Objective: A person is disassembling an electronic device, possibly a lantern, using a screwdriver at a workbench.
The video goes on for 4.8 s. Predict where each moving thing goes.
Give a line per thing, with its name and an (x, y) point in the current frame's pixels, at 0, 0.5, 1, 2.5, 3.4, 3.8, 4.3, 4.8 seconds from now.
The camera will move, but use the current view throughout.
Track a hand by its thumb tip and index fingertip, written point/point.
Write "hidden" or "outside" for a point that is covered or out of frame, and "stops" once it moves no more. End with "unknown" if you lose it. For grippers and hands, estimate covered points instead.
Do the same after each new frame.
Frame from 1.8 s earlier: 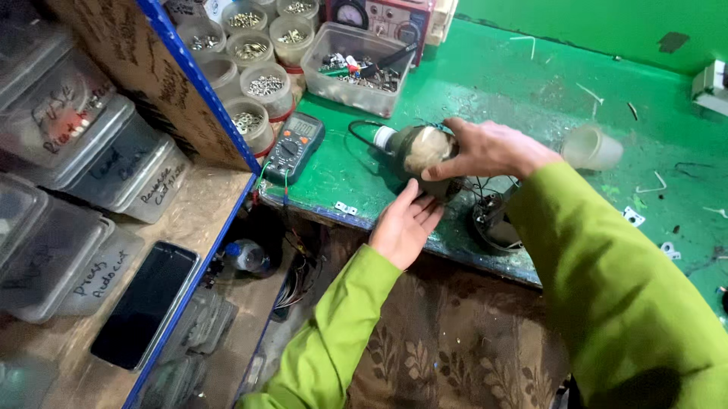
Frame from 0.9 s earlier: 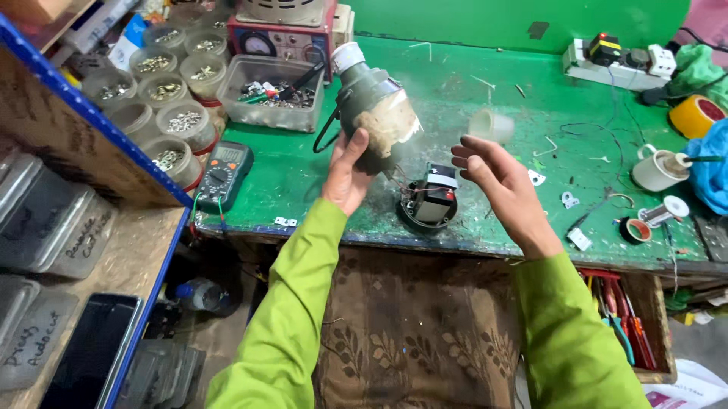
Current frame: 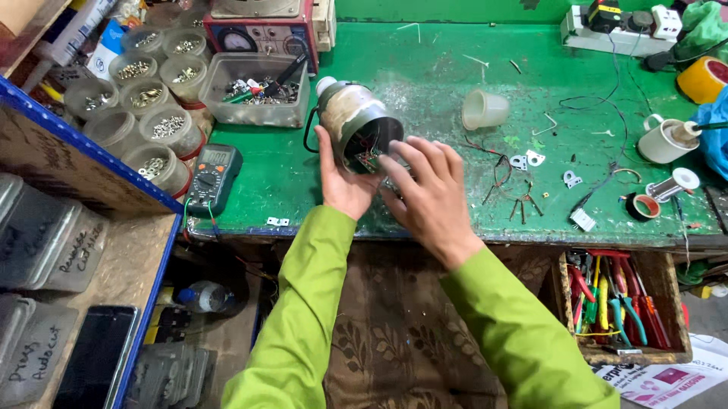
green lantern body with white cap and wire handle: (357, 123) (355, 122) (353, 119) (359, 127) (369, 131) (380, 138) (391, 143) (394, 146)
left hand: (318, 127)/(360, 124) (318, 126)/(361, 118) (321, 125)/(355, 117) (332, 146)/(357, 131) (359, 149)/(360, 131) (372, 151)/(370, 134) (391, 160)/(373, 137) (402, 171)/(378, 139)
right hand: (383, 184)/(381, 156) (378, 174)/(381, 169) (383, 177)/(382, 174) (380, 178)/(380, 179) (420, 233)/(417, 217) (407, 230)/(400, 208) (388, 231)/(406, 200) (413, 217)/(423, 206)

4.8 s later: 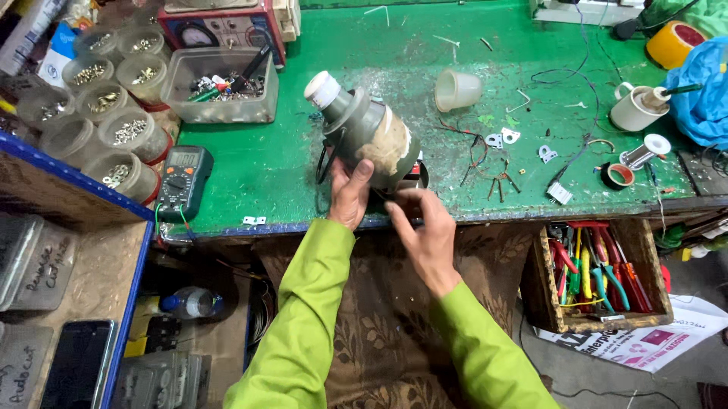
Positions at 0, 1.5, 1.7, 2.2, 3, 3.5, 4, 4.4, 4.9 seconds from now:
green lantern body with white cap and wire handle: (366, 134) (400, 153) (402, 156) (406, 157) (404, 152) (441, 164) (453, 239) (444, 306) (424, 327)
round green lantern base with battery: (412, 178) (420, 195) (421, 195) (423, 197) (414, 198) (442, 232) (458, 309) (459, 376) (464, 368)
left hand: (376, 159)/(350, 128) (413, 195)/(380, 119) (415, 199)/(384, 123) (413, 202)/(386, 122) (414, 196)/(381, 119) (433, 194)/(407, 138) (430, 271)/(429, 197) (413, 322)/(424, 249) (404, 341)/(403, 298)
right hand: (390, 206)/(399, 193) (409, 202)/(435, 163) (408, 205)/(434, 164) (410, 214)/(433, 167) (388, 212)/(434, 155) (450, 220)/(459, 165) (503, 275)/(445, 260) (494, 329)/(435, 308) (499, 326)/(432, 328)

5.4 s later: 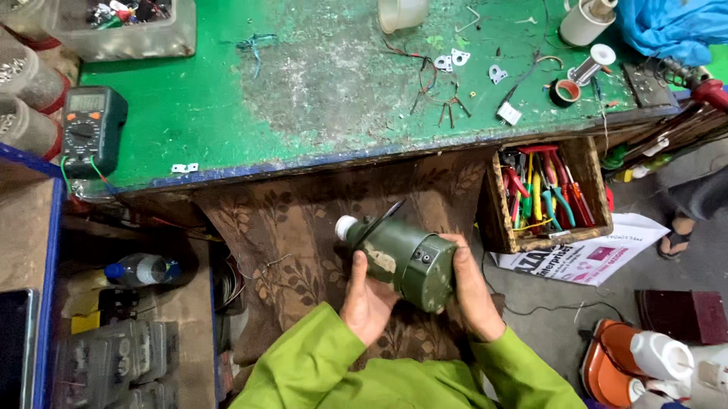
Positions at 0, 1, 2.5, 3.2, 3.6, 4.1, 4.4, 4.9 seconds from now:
green lantern body with white cap and wire handle: (390, 252) (381, 255) (375, 252) (373, 254) (374, 258) (396, 265) (380, 267) (365, 274)
round green lantern base with battery: (432, 273) (419, 269) (414, 264) (420, 262) (419, 268) (430, 261) (395, 258) (373, 260)
long dark screw: (414, 103) (414, 103) (414, 103) (414, 103) (414, 103) (414, 103) (414, 103) (413, 130)
left hand: (357, 256)/(389, 244) (358, 256)/(385, 245) (354, 249)/(372, 250) (355, 253)/(373, 254) (356, 260)/(372, 258) (370, 299)/(362, 251) (404, 304)/(384, 218) (380, 306)/(359, 225)
right hand: (464, 250)/(435, 242) (398, 296)/(429, 235) (391, 293)/(424, 227) (393, 296)/(427, 222) (394, 302)/(425, 230) (418, 300)/(426, 215) (380, 306)/(387, 211) (424, 106)/(416, 102)

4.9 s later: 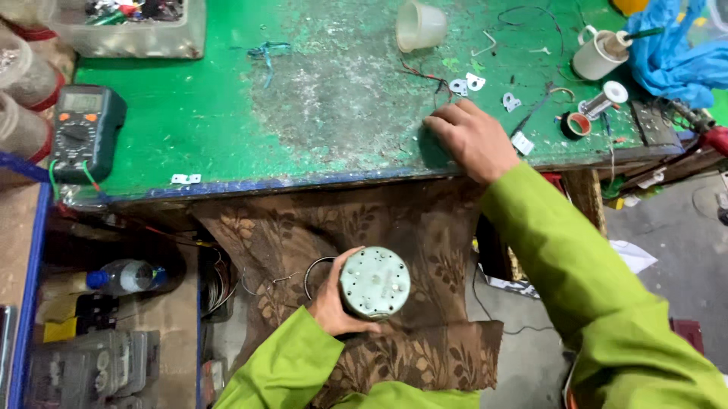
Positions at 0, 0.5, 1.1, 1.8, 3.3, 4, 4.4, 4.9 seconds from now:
green lantern body with white cap and wire handle: (366, 295) (369, 301) (380, 317) (382, 317) (397, 324) (393, 319) (383, 298) (388, 301)
round green lantern base with battery: (375, 282) (384, 294) (405, 316) (409, 315) (427, 335) (417, 328) (407, 296) (414, 303)
long dark screw: (426, 157) (417, 188) (403, 286) hidden hidden hidden hidden hidden
left hand: (381, 331)/(362, 244) (385, 342)/(365, 260) (407, 348)/(390, 276) (412, 347)/(392, 276) (414, 350)/(417, 293) (408, 347)/(413, 290) (404, 334)/(403, 260) (403, 340)/(404, 262)
right hand: (437, 128)/(429, 124) (427, 192)/(423, 193) (414, 295)/(415, 282) (404, 318)/(417, 268) (403, 362)/(441, 303) (396, 359)/(428, 293) (394, 334)/(416, 251) (409, 280)/(412, 275)

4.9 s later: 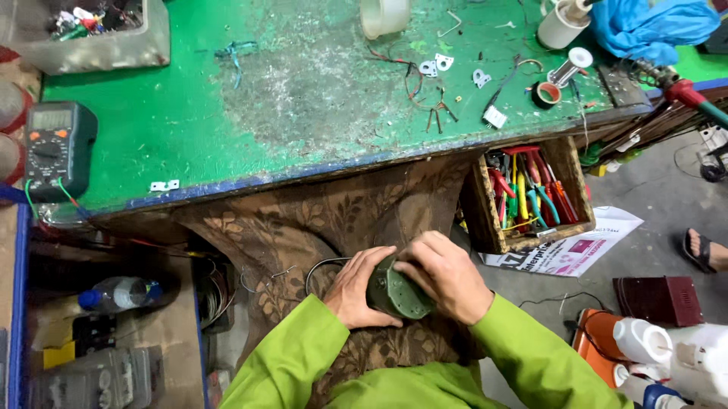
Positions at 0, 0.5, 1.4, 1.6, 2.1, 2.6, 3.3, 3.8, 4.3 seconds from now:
green lantern body with white cap and wire handle: (382, 290) (365, 279) (359, 278) (361, 277) (358, 281) (365, 282) (366, 286) stops
round green lantern base with battery: (407, 289) (373, 259) (360, 257) (362, 257) (357, 252) (365, 253) (367, 263) stops
long dark screw: (450, 114) (449, 126) (380, 258) (376, 261) (372, 272) (379, 267) hidden hidden hidden
long dark screw: (439, 122) (439, 122) (439, 122) (439, 122) (439, 122) (439, 122) (450, 117) (384, 229) (381, 236)
left hand: (401, 326)/(394, 250) (379, 301)/(348, 228) (371, 301)/(341, 226) (370, 303)/(340, 230) (367, 289)/(342, 221) (361, 260)/(351, 221) (363, 266)/(358, 222) (363, 258)/(367, 227) (367, 257)/(370, 226)
right hand: (399, 266)/(401, 261) (443, 141)/(449, 140) (396, 271)/(387, 261) (396, 268)/(381, 260) (379, 270)/(385, 265) (374, 263)/(407, 267) (449, 122)/(448, 114) (391, 232)/(387, 226) (386, 247)/(390, 240)

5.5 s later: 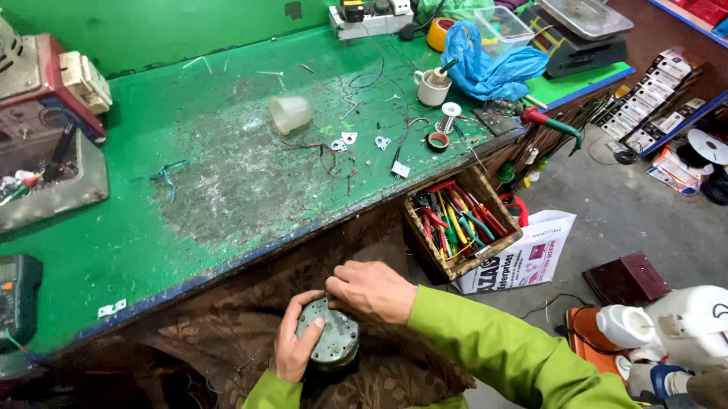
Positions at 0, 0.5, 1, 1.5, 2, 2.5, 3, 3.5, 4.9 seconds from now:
green lantern body with white cap and wire handle: (332, 350) (327, 352) (331, 353) (331, 351) (329, 345) (316, 347) (318, 351) (317, 348) (332, 347)
long dark screw: (349, 184) (349, 181) (337, 175) (325, 294) (328, 325) (311, 344) (318, 342) (315, 342) hidden
left hand: (319, 318)/(321, 294) (305, 322)/(315, 316) (307, 319)/(305, 318) (321, 344)/(327, 325) (349, 355)/(326, 324) (339, 355)/(322, 329) (343, 356)/(324, 328) (344, 357)/(323, 330) (324, 346)/(318, 349)
right hand: (326, 305)/(342, 293) (363, 194)/(347, 181) (343, 181)/(346, 178) (335, 295)/(325, 291) (335, 326)/(332, 315) (318, 356)/(321, 350) (323, 352)/(330, 346) (306, 363)/(338, 343) (491, 227)/(496, 219)

